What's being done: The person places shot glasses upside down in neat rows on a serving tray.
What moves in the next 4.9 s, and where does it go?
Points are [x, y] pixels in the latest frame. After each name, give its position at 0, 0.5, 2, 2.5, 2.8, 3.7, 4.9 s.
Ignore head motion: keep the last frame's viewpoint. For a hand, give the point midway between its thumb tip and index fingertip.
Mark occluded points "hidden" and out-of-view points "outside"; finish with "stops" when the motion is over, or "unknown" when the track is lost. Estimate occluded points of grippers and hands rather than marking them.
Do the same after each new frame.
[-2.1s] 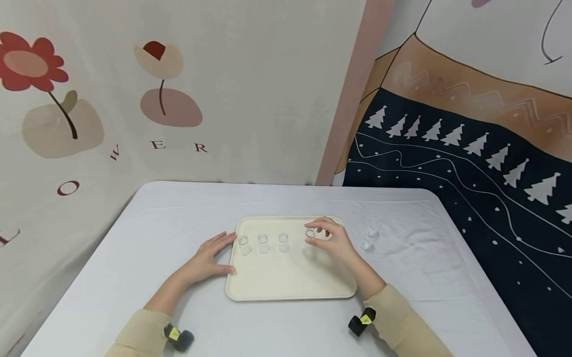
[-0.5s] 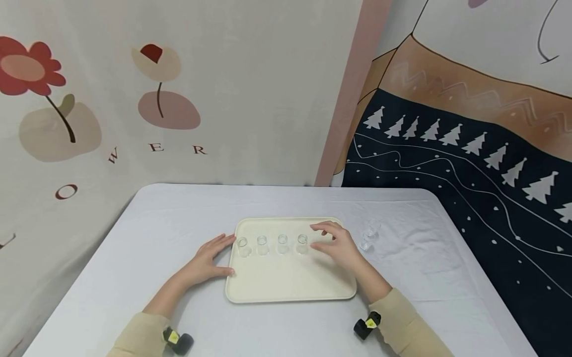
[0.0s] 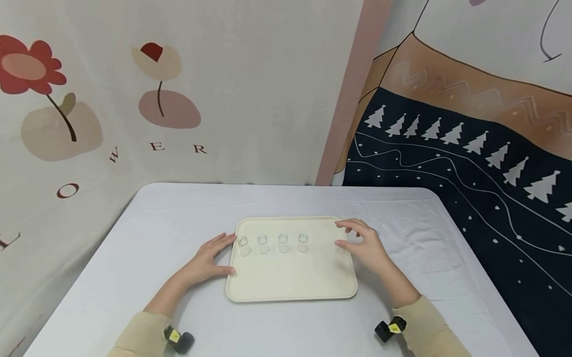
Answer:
clear shot glass: hidden hidden [374, 229] [375, 230] [376, 230] [383, 224] [350, 228]
right hand: [328, 233] [359, 225] [368, 226] [367, 230] [368, 229] [373, 224] [345, 227]

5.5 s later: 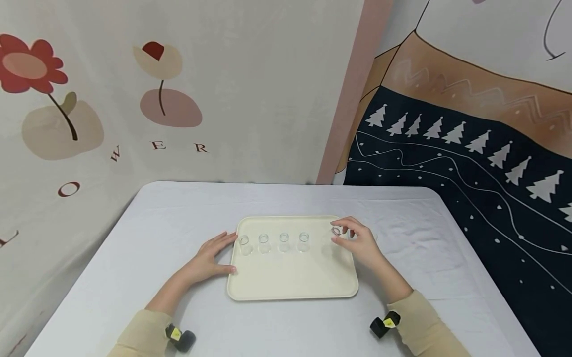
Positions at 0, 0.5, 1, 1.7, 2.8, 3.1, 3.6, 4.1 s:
clear shot glass: [338, 231] [326, 240] stops
right hand: [324, 230] [315, 236] [314, 238] [328, 233] [365, 236] [362, 241] stops

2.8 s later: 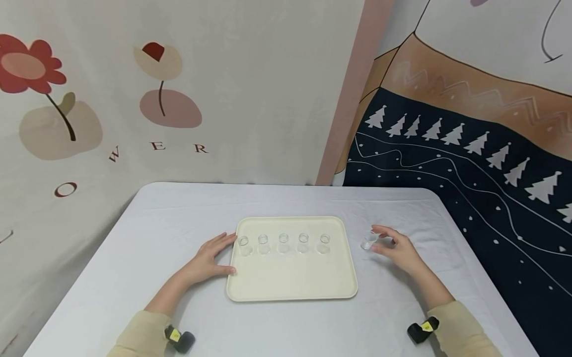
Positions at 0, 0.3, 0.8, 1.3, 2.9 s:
clear shot glass: [368, 242] [369, 241] [369, 242] [371, 239] [344, 241]
right hand: [364, 237] [361, 241] [359, 244] [362, 245] [335, 235]

